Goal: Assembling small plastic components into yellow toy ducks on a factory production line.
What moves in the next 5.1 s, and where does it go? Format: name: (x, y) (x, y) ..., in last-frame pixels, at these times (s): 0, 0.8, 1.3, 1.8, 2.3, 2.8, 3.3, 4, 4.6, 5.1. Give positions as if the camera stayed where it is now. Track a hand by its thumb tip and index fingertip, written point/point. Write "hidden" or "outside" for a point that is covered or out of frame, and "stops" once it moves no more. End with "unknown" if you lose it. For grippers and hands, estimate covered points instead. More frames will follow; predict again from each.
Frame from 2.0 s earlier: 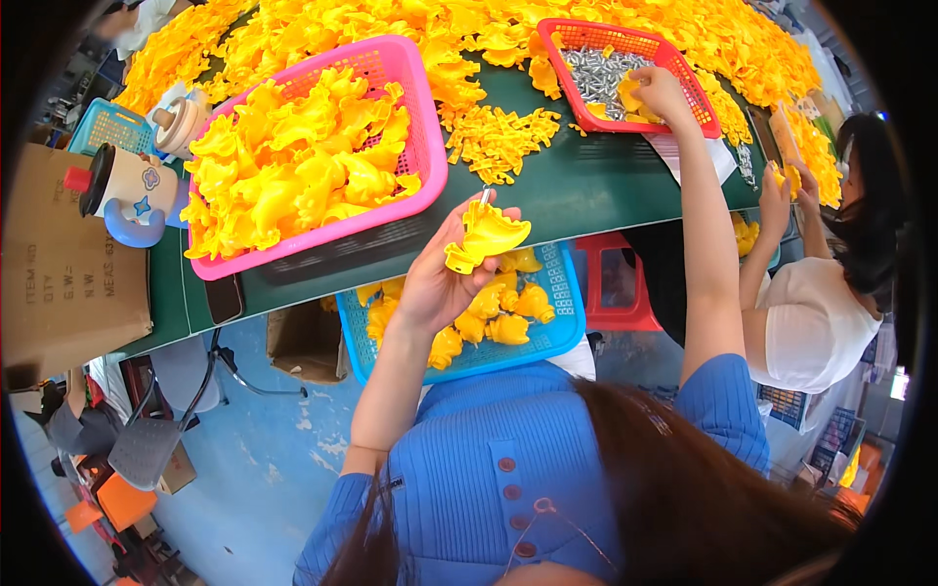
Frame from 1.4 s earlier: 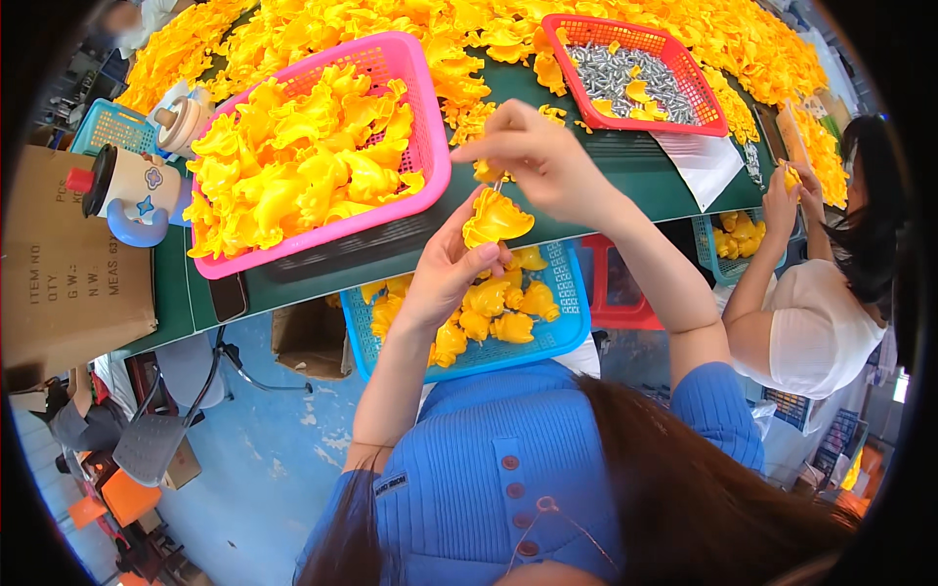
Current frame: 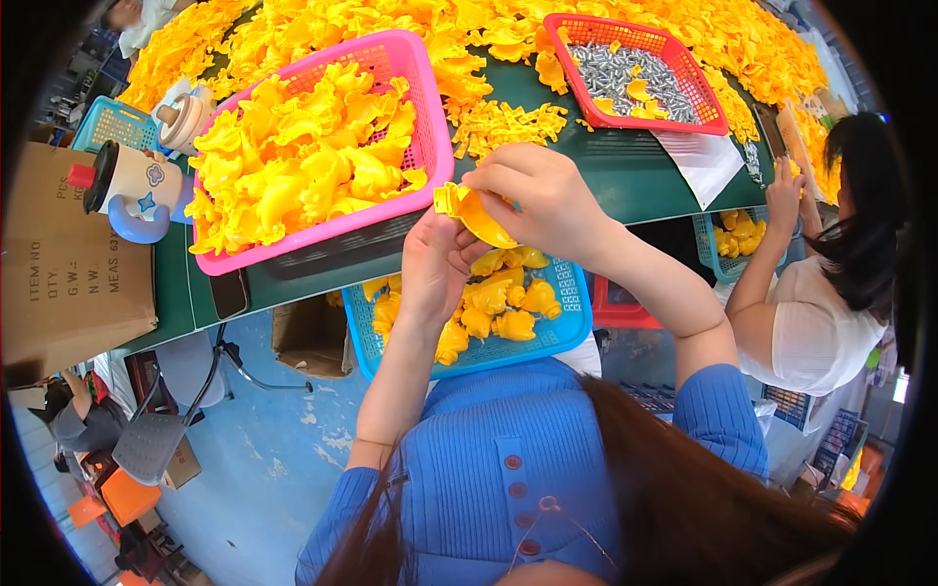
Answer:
yellow duck body half: (466, 208) (469, 207) (467, 213) (470, 211) (474, 213) (475, 212) (477, 221) (476, 216) (479, 213) (517, 186)
curved yellow duck belly piece: (488, 221) (497, 224) (494, 228) (497, 223) (503, 226) (502, 227) (505, 239) (501, 232) (488, 199) (521, 198)
left hand: (437, 213)/(466, 192) (481, 217)/(482, 193) (478, 223)/(472, 190) (480, 227)/(470, 191) (484, 225)/(478, 195) (480, 223)/(477, 196) (485, 238)/(482, 202) (486, 235)/(481, 197) (507, 226)/(484, 181) (516, 224)/(484, 182)
right hand: (488, 194)/(477, 185) (491, 192)/(486, 189) (489, 201)/(482, 193) (518, 202)/(495, 174) (510, 195)/(504, 178) (509, 198)/(501, 181) (504, 206)/(500, 193) (500, 199)/(498, 191) (512, 190)/(487, 166) (526, 217)/(528, 159)

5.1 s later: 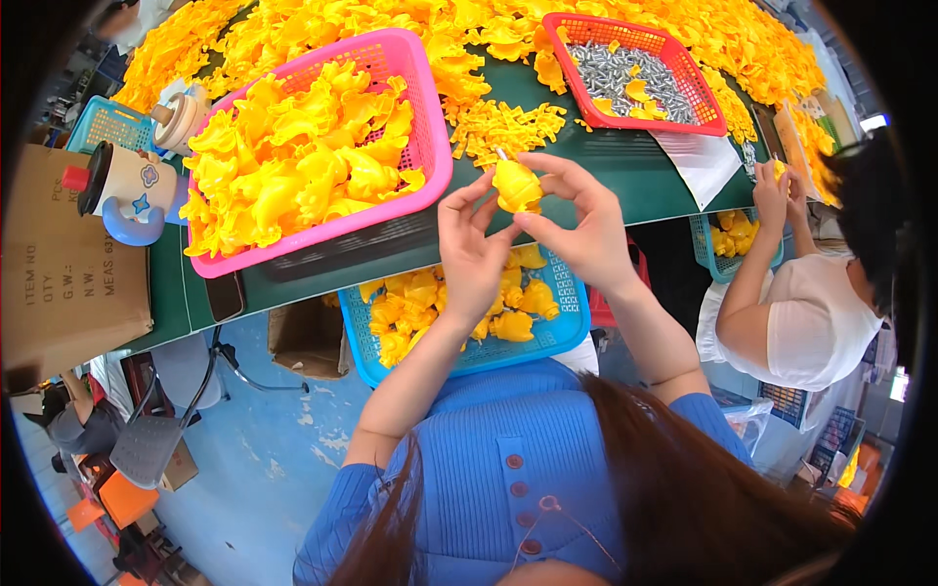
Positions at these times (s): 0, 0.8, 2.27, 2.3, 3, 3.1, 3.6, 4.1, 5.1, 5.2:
yellow duck body half: (516, 188) (477, 223) (481, 221) (480, 222) (492, 218) stops
yellow duck body half: hidden hidden (579, 185) (571, 190) (567, 192) (554, 184) (565, 195) (511, 202) (508, 209) (508, 209)
curved yellow duck belly piece: (520, 199) (496, 236) hidden hidden hidden hidden hidden hidden hidden hidden
silver metal pin: (501, 154) (445, 232) (458, 247) (458, 248) (469, 240) (471, 239) (470, 236) (485, 233) stops
left hand: (514, 225)/(483, 183) (466, 243)/(469, 202) (490, 251)/(474, 202) (491, 250)/(476, 203) (500, 246)/(488, 202) (502, 244)/(491, 202) (501, 242)/(489, 201) (515, 243)/(487, 195) stops
right hand: (525, 218)/(528, 160) (516, 264)/(483, 227) (600, 184)/(601, 156) (597, 186)/(597, 155) (591, 198)/(575, 169) (579, 193)/(565, 160) (578, 214)/(571, 183) (519, 229)/(512, 182) (515, 235)/(508, 194) (517, 236)/(508, 195)

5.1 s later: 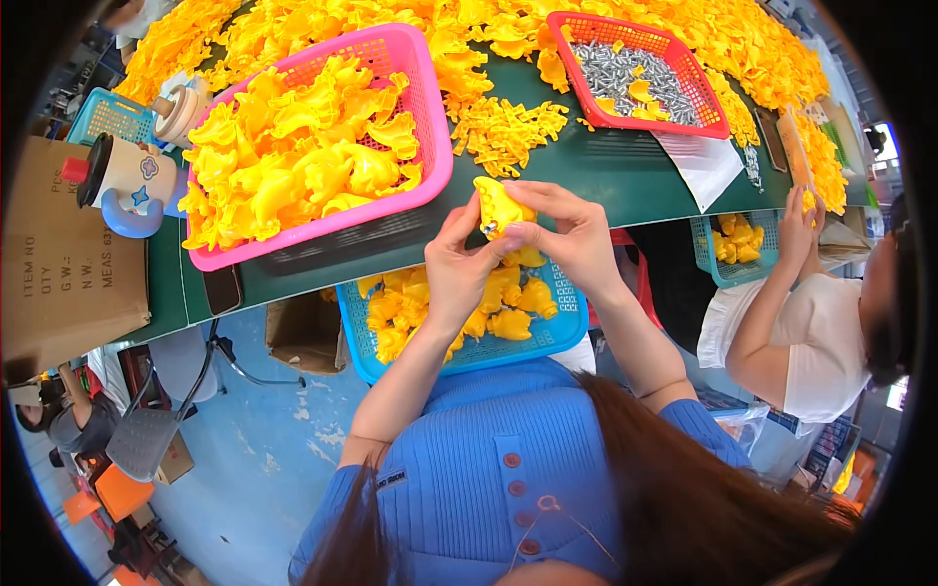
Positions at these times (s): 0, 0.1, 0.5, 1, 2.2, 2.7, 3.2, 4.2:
yellow duck body half: (492, 208) (493, 208) (503, 206) (505, 208) (502, 208) (507, 201) (521, 241) (507, 248)
yellow duck body half: (509, 207) (509, 207) (519, 204) (523, 206) (519, 205) (516, 192) (526, 227) (511, 232)
silver metal pin: (490, 230) (491, 230) (503, 228) (505, 226) (505, 226) (521, 207) (551, 239) (457, 243)
left hand: (516, 240)/(486, 187) (517, 241)/(486, 188) (523, 246)/(499, 187) (514, 245)/(496, 188) (515, 243)/(495, 185) (522, 232)/(489, 182) (516, 260)/(512, 209) (516, 290)/(510, 217)
right hand: (516, 234)/(509, 191) (517, 234)/(509, 192) (527, 233)/(519, 190) (532, 229)/(523, 188) (526, 236)/(517, 191) (510, 230)/(518, 172) (524, 282)/(537, 197) (518, 274)/(524, 210)

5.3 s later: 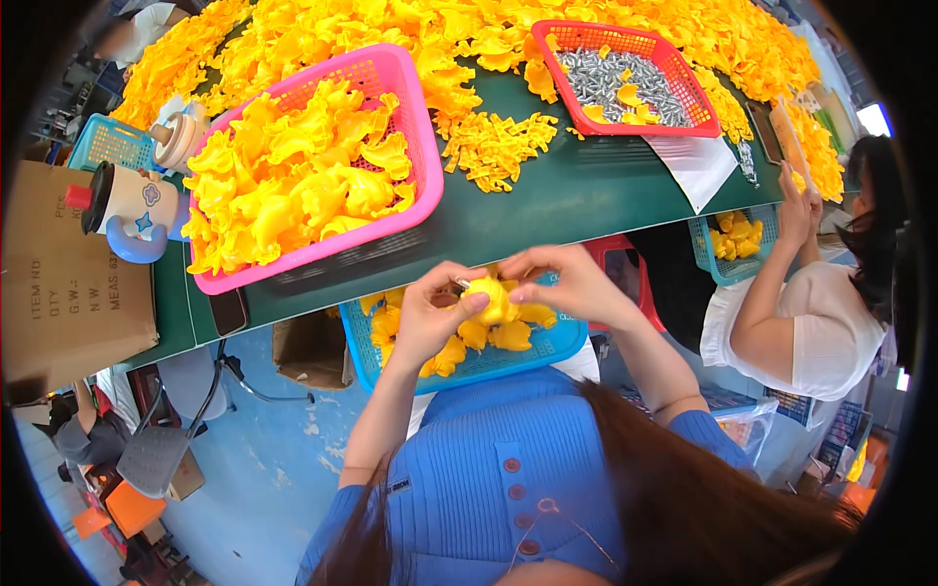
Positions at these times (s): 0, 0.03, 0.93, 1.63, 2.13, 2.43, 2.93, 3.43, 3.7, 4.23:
yellow duck body half: hidden hidden hidden (455, 215) (476, 245) (469, 245) (472, 249) (465, 248) (460, 247) (473, 242)
small yellow plastic insert: hidden hidden hidden hidden hidden (541, 145) (476, 214) (469, 219) (466, 220) (478, 215)
left hand: (491, 303)/(484, 281) (491, 306)/(487, 287) (505, 317)/(528, 285) (455, 229)/(450, 191) (441, 241)/(474, 209) (433, 245)/(470, 207) (427, 231)/(477, 214) (423, 229)/(475, 229) (420, 229)/(470, 230) (428, 221)/(479, 221)
right hand: (522, 279)/(518, 258) (517, 279)/(516, 263) (508, 69)/(510, 66) (486, 246)/(488, 234) (545, 145)/(552, 141) (546, 146)/(553, 143) (497, 221)/(489, 205) (491, 228)/(479, 216) (498, 239)/(473, 223) (506, 250)/(485, 217)

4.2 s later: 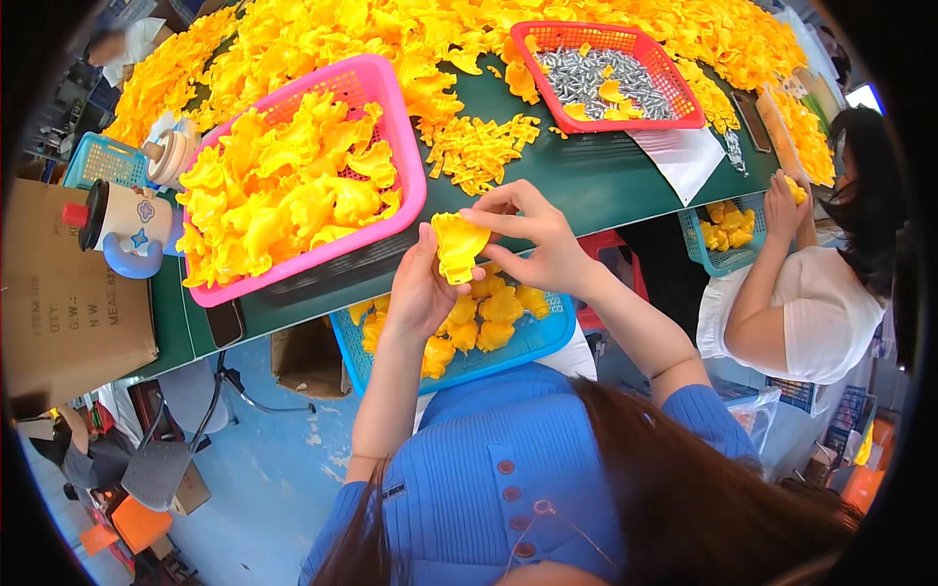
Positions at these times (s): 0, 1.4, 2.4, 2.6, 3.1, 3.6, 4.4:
left hand: (414, 226)/(463, 224) (409, 233)/(461, 213) (426, 225)/(486, 239) (426, 224)/(486, 237) (426, 222)/(482, 236) (422, 221)/(491, 235) (484, 269)/(454, 219)
right hand: (491, 250)/(468, 219) (571, 77)/(564, 59) (486, 215)/(476, 191) (485, 216)/(477, 195) (485, 220)/(480, 203) (471, 239)/(472, 236) (495, 220)/(490, 216)

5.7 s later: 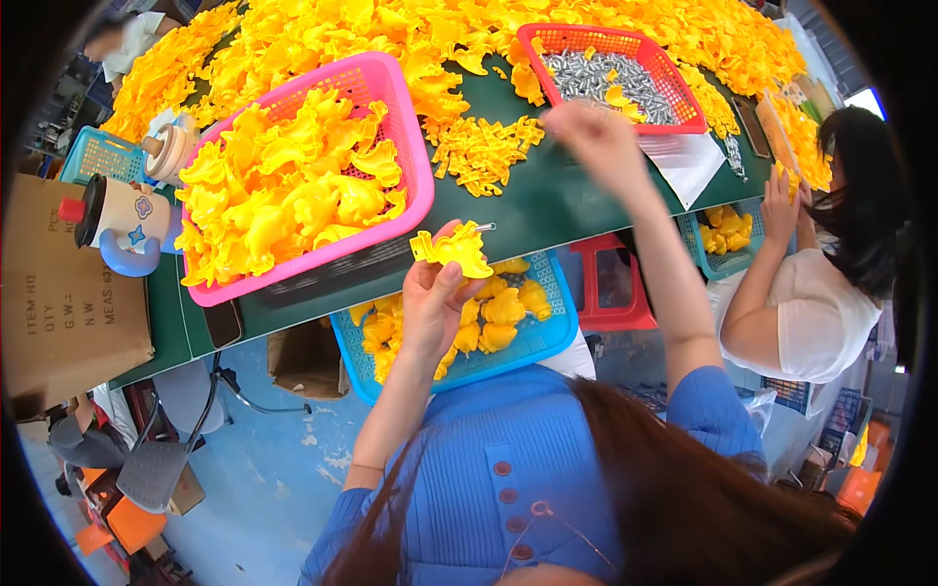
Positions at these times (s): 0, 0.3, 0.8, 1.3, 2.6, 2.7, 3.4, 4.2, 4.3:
silver metal pin: (487, 227) (488, 231) (506, 235) hidden hidden hidden hidden hidden hidden
curved yellow duck belly piece: hidden (621, 101) (565, 123) (472, 209) (476, 252) (476, 251) (482, 251) stops
left hand: (455, 261)/(453, 225) (453, 268)/(453, 227) (472, 268)/(473, 225) (477, 270)/(462, 230) (469, 258)/(462, 226) (469, 258)/(463, 226) (482, 263)/(473, 229) stops
right hand: (551, 133)/(548, 122) (624, 93)/(619, 84) (568, 121)/(560, 110) (486, 205)/(480, 189) (478, 224)/(468, 215) (477, 224)/(467, 215) (484, 220)/(478, 218) stops

